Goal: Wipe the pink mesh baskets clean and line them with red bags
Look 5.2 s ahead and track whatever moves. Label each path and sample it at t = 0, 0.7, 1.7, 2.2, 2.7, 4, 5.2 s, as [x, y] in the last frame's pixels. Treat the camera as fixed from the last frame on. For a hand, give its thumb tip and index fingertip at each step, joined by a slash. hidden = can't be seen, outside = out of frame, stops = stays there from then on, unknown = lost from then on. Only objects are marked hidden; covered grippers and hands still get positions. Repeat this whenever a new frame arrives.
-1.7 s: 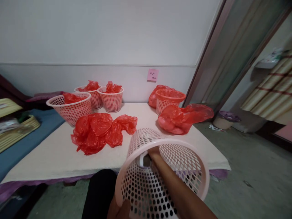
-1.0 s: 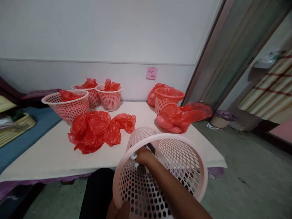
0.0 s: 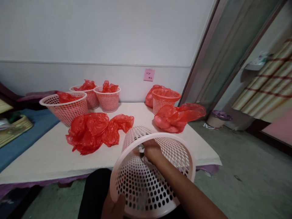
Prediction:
pink mesh basket: [150, 170] [148, 167] [141, 160] [135, 158] [131, 156] [149, 166] [151, 173]
brown, grey and white striped cloth: [142, 153] [139, 165] [143, 171] [124, 169] [138, 165] [136, 147] [130, 158]
left hand: [122, 192]/[122, 185] [121, 182]/[119, 173] [123, 178]/[118, 167] unknown
right hand: [140, 151]/[140, 142] [141, 175]/[138, 170] [145, 172]/[141, 164] [114, 192]/[126, 161] [126, 187]/[128, 187] [135, 144]/[142, 130] [127, 158]/[128, 147]

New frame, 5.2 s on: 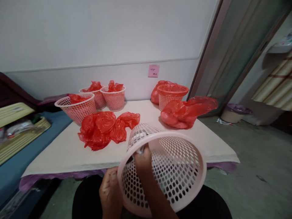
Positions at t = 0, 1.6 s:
brown, grey and white striped cloth: [137, 152] [152, 156]
left hand: [115, 170]/[120, 171] [111, 169]/[115, 174]
right hand: [133, 152]/[135, 142] [165, 166]/[157, 158]

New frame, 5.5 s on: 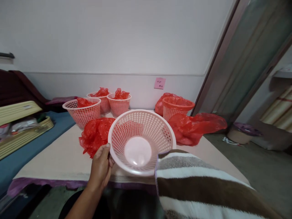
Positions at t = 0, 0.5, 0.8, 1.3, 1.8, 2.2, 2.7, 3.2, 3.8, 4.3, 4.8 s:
pink mesh basket: [141, 143] [138, 137] [138, 136] [138, 136] [138, 136] [138, 136] [138, 136] [138, 136] [138, 136] [140, 135] [141, 138]
brown, grey and white striped cloth: hidden hidden hidden [158, 182] [150, 190] [150, 192] [137, 190] [142, 191] [152, 191] [155, 197] [157, 205]
left hand: [112, 143]/[112, 149] [117, 134]/[117, 135] [117, 147]/[117, 148] [159, 200]/[152, 167] unknown

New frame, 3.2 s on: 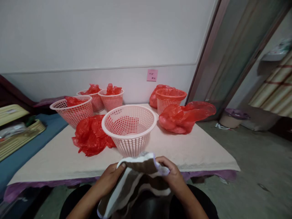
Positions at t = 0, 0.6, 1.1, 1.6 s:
brown, grey and white striped cloth: [135, 181] [144, 180] [148, 185] [148, 192]
left hand: [128, 162]/[133, 167] [139, 176]/[141, 169] [151, 145]/[151, 129] [146, 175]/[144, 169]
right hand: [154, 171]/[153, 166] [140, 187]/[142, 171] [163, 175]/[158, 174] [164, 188]/[152, 177]

